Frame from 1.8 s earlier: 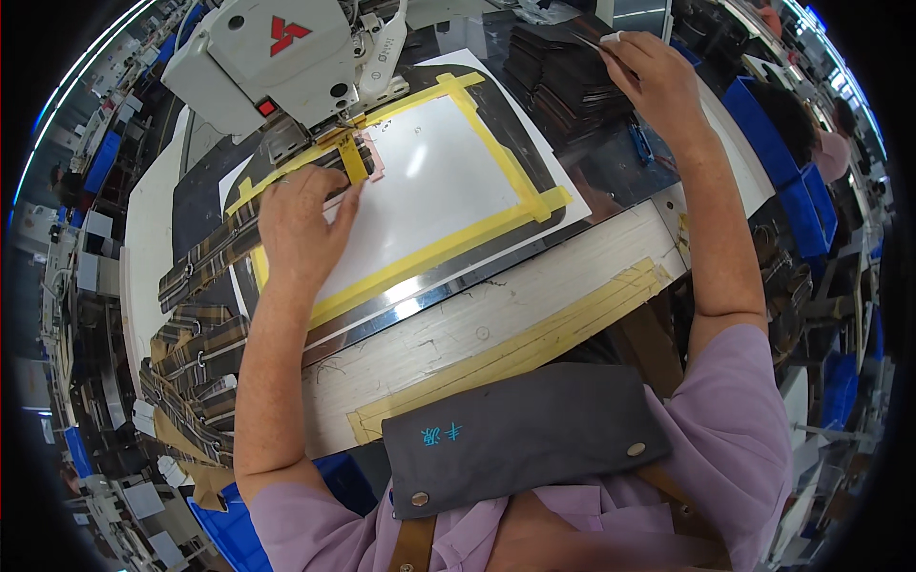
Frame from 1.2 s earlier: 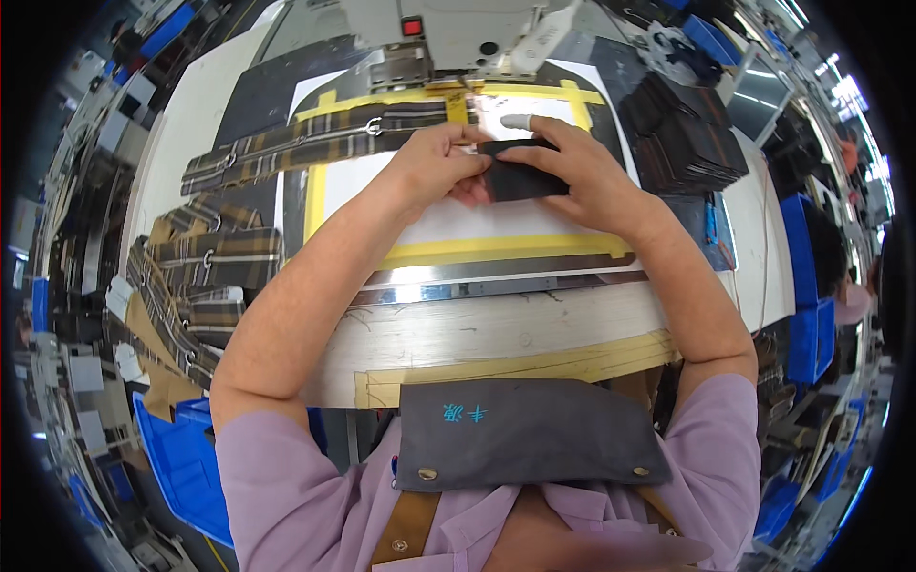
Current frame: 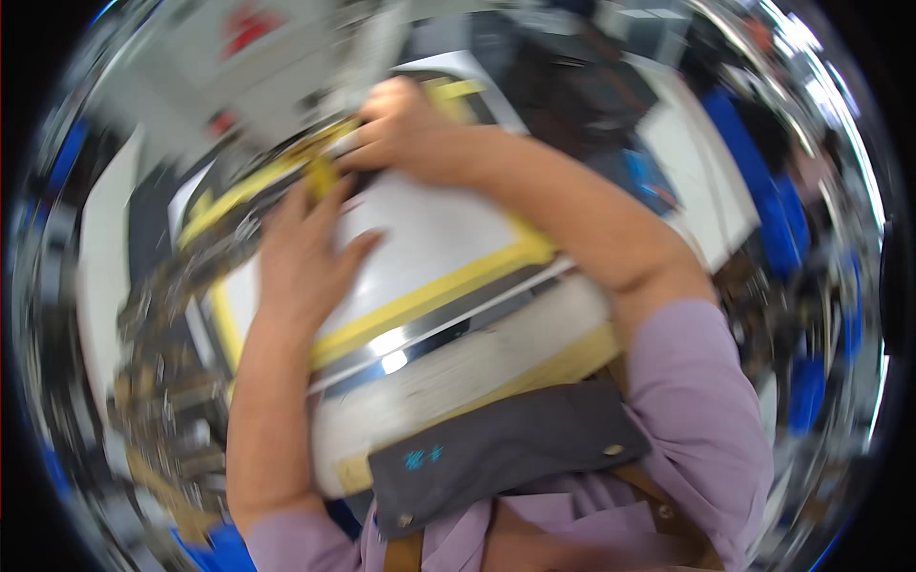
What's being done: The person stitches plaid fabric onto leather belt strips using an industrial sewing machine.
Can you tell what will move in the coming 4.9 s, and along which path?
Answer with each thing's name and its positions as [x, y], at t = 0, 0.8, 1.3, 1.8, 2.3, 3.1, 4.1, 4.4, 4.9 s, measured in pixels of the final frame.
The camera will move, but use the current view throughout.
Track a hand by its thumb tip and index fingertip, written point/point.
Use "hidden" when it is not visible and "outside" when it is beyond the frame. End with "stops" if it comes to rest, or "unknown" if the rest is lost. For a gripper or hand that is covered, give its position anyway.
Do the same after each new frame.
plaid zippered fabric strip: [215, 250] [216, 240] [190, 278] [185, 240] [170, 235] [199, 288] [212, 290] [216, 284] [213, 340]
dark leather piece: [365, 164] hidden hidden [349, 130] [350, 121] [383, 169] hidden hidden [113, 366]
left hand: [373, 234]/[350, 177] [332, 217]/[308, 178] [326, 225]/[311, 179] [285, 190]/[260, 173] [270, 177]/[232, 159] [253, 267]/[226, 252] [121, 284]/[115, 271] [134, 292]/[128, 281] [340, 291]/[304, 223]
right hand: [375, 163]/[359, 163] [327, 145]/[322, 141] [306, 141]/[307, 135] [339, 119]/[333, 102] [345, 108]/[333, 96] [406, 179]/[372, 148] [348, 289]/[318, 262] [354, 269]/[322, 247] [355, 297]/[322, 259]

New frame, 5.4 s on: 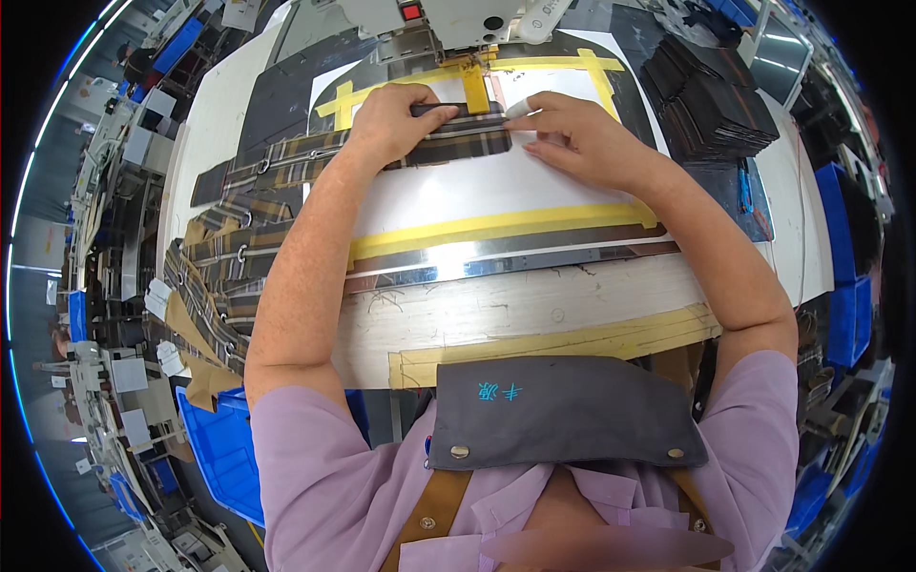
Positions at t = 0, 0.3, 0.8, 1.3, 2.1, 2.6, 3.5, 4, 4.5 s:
plaid zippered fabric strip: [336, 152] [329, 136] [331, 127] [329, 124] [329, 129] [331, 51] [384, 146] [416, 116] [385, 122]
dark leather piece: [210, 184] [211, 179] [219, 157] [219, 156] [190, 175] [247, 143] [618, 88] [631, 138] [528, 105]
left hand: [456, 118]/[434, 116] [444, 96]/[420, 95] [444, 98]/[420, 96] [445, 97]/[420, 92] [250, 178]/[247, 132] [261, 83]/[249, 85] [498, 184]/[527, 204] [514, 181]/[521, 178] [505, 161]/[505, 153]
right hand: [532, 145]/[512, 124] [514, 130]/[502, 110] [508, 132]/[503, 110] [508, 131]/[506, 109] [522, 122]/[508, 104] [496, 255]/[464, 232] [584, 85]/[564, 59] [611, 80]/[603, 58] [544, 102]/[506, 94]

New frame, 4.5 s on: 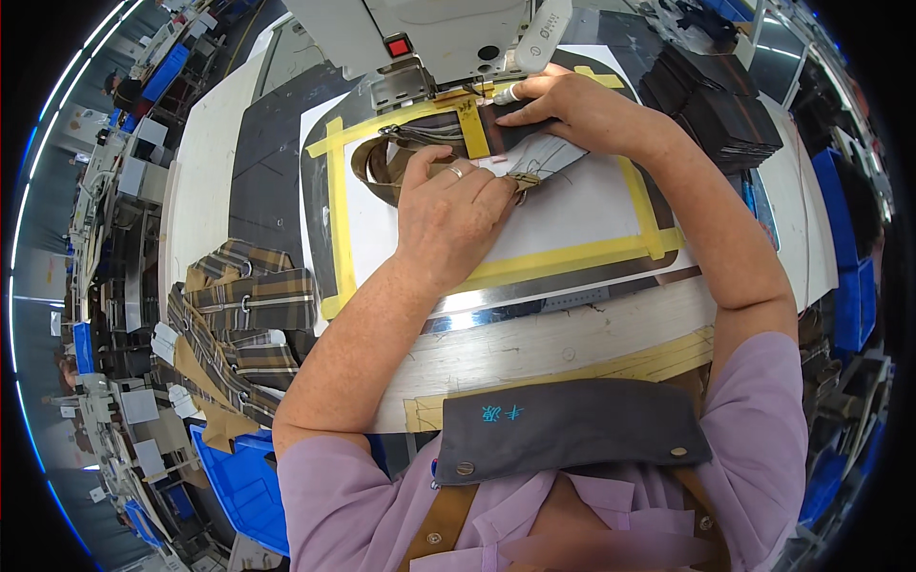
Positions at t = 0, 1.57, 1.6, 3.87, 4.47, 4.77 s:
plaid zippered fabric strip: [379, 164] [393, 148] [392, 146] [612, 320] [833, 358] [801, 337]
dark leather piece: [527, 133] [525, 126] [525, 124] [733, 268] hidden hidden
plaid zippered fabric strip: hidden hidden hidden [200, 258] [276, 245] [264, 251]
left hand: [506, 197]/[506, 190] [502, 195]/[499, 146] [502, 192]/[498, 143] [178, 200]/[180, 198] [365, 174]/[352, 182] [349, 176]/[335, 188]
right hand: [543, 127]/[503, 121] [544, 107]/[502, 111] [543, 106]/[502, 111] [739, 278]/[709, 247] [842, 367]/[851, 370] [786, 359]/[798, 362]

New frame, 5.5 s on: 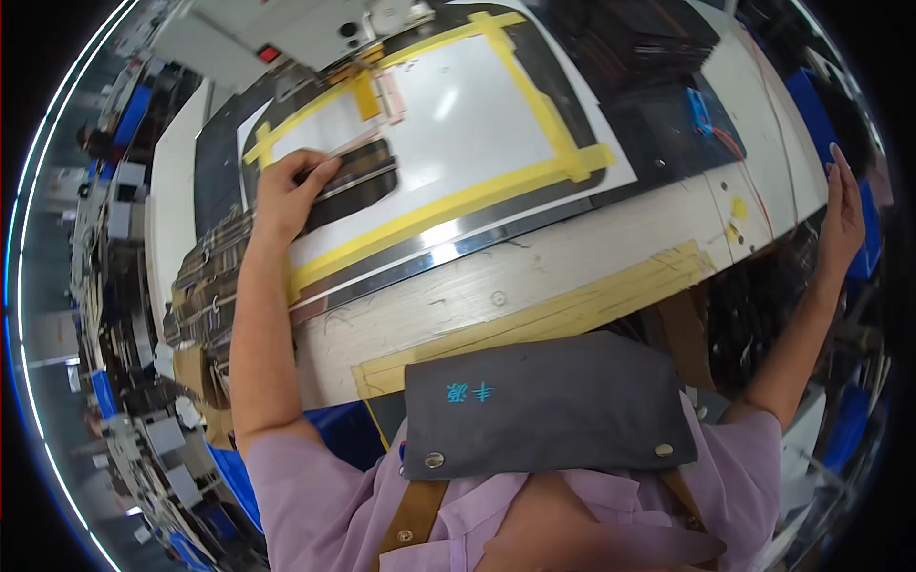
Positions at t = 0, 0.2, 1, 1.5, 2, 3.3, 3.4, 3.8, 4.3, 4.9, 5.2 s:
plaid zippered fabric strip: [236, 243] [247, 244] [246, 190] [251, 185] [250, 185] [251, 186] [241, 198] [249, 191] [242, 191] stops
dark leather piece: hidden hidden hidden hidden hidden [619, 11] [621, 1] [430, 134] [403, 98] stops
left hand: [334, 165]/[327, 170] [344, 154]/[338, 159] [336, 111]/[320, 99] [357, 143]/[348, 116] [354, 145]/[347, 121] [355, 136]/[349, 115] [353, 136]/[345, 116] [401, 120]/[410, 128] [348, 110]/[344, 106] [395, 143]/[377, 115] [402, 149]/[381, 119]
right hand: [835, 170]/[835, 149] [610, 131]/[588, 104] [399, 130]/[389, 105] [401, 128]/[391, 106] [402, 125]/[392, 105] [629, 24]/[634, 16] [627, 18]/[624, 2] [452, 149]/[430, 136] [434, 108]/[396, 98] [421, 94]/[392, 98] [416, 97]/[395, 97]

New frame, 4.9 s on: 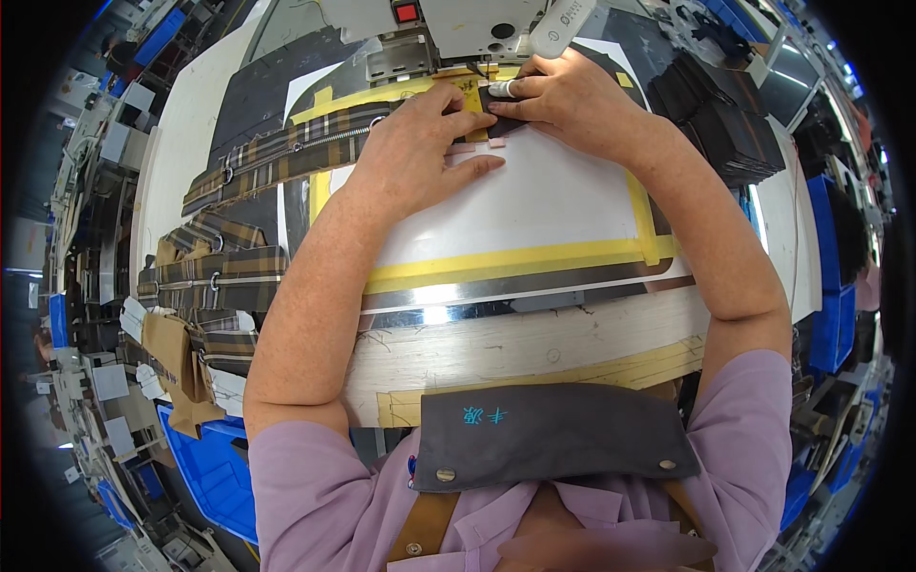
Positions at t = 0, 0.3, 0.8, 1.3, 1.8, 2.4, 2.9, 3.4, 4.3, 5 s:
plaid zippered fabric strip: [308, 146] [305, 151] [311, 148] [306, 132] [284, 114] [275, 117] [288, 181] [198, 148] [309, 171] [309, 145]
dark leather piece: [504, 114] [502, 116] [505, 108] [494, 96] [498, 98] [502, 99] [506, 101] [385, 120] [173, 214] [186, 184]
left hand: [492, 161]/[479, 121] [497, 169]/[480, 126] [502, 177]/[485, 124] [485, 163]/[456, 108] [403, 86]/[386, 68] [401, 96]/[369, 67] [387, 152]/[364, 125] unknown
right hand: [527, 117]/[497, 108] [521, 118]/[497, 108] [522, 107]/[502, 101] [506, 88]/[488, 76] [481, 62]/[464, 46] [501, 77]/[485, 67] [528, 129]/[509, 115] [420, 330]/[372, 191] [529, 153]/[522, 139] [508, 148]/[495, 121]

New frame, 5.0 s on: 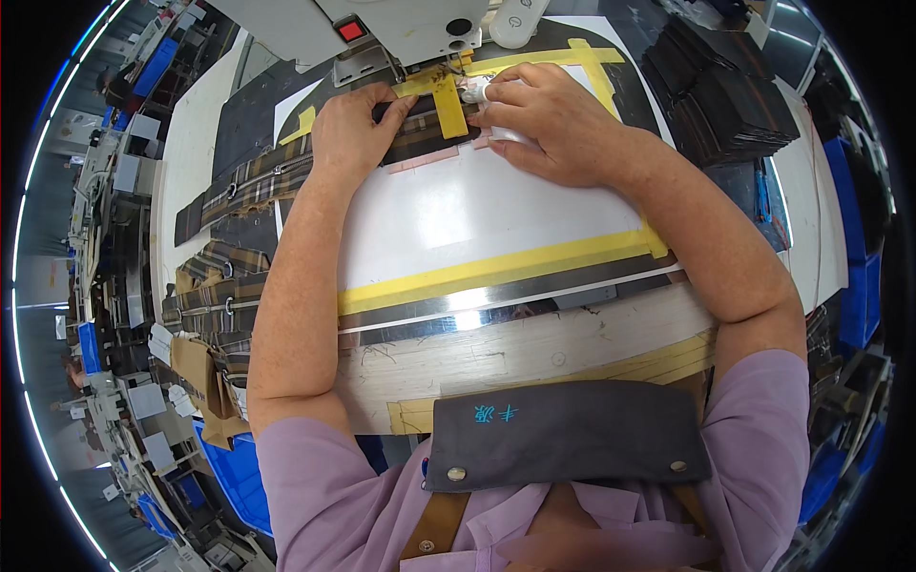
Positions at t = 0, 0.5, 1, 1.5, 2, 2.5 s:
plaid zippered fabric strip: [298, 169] [298, 168] [290, 164] [313, 153] [303, 112] [305, 178]
dark leather piece: [189, 222] [190, 222] [188, 226] [172, 236] [514, 174] [513, 122]
left hand: [412, 101]/[389, 105] [414, 100]/[389, 105] [416, 114]/[375, 104] [239, 191]/[222, 184] [191, 35]/[198, 37] [256, 206]/[246, 185]
right hand: [497, 144]/[480, 119] [499, 145]/[482, 120] [503, 131]/[497, 106] [503, 117]/[502, 100] [422, 424]/[367, 379] [547, 92]/[513, 71]

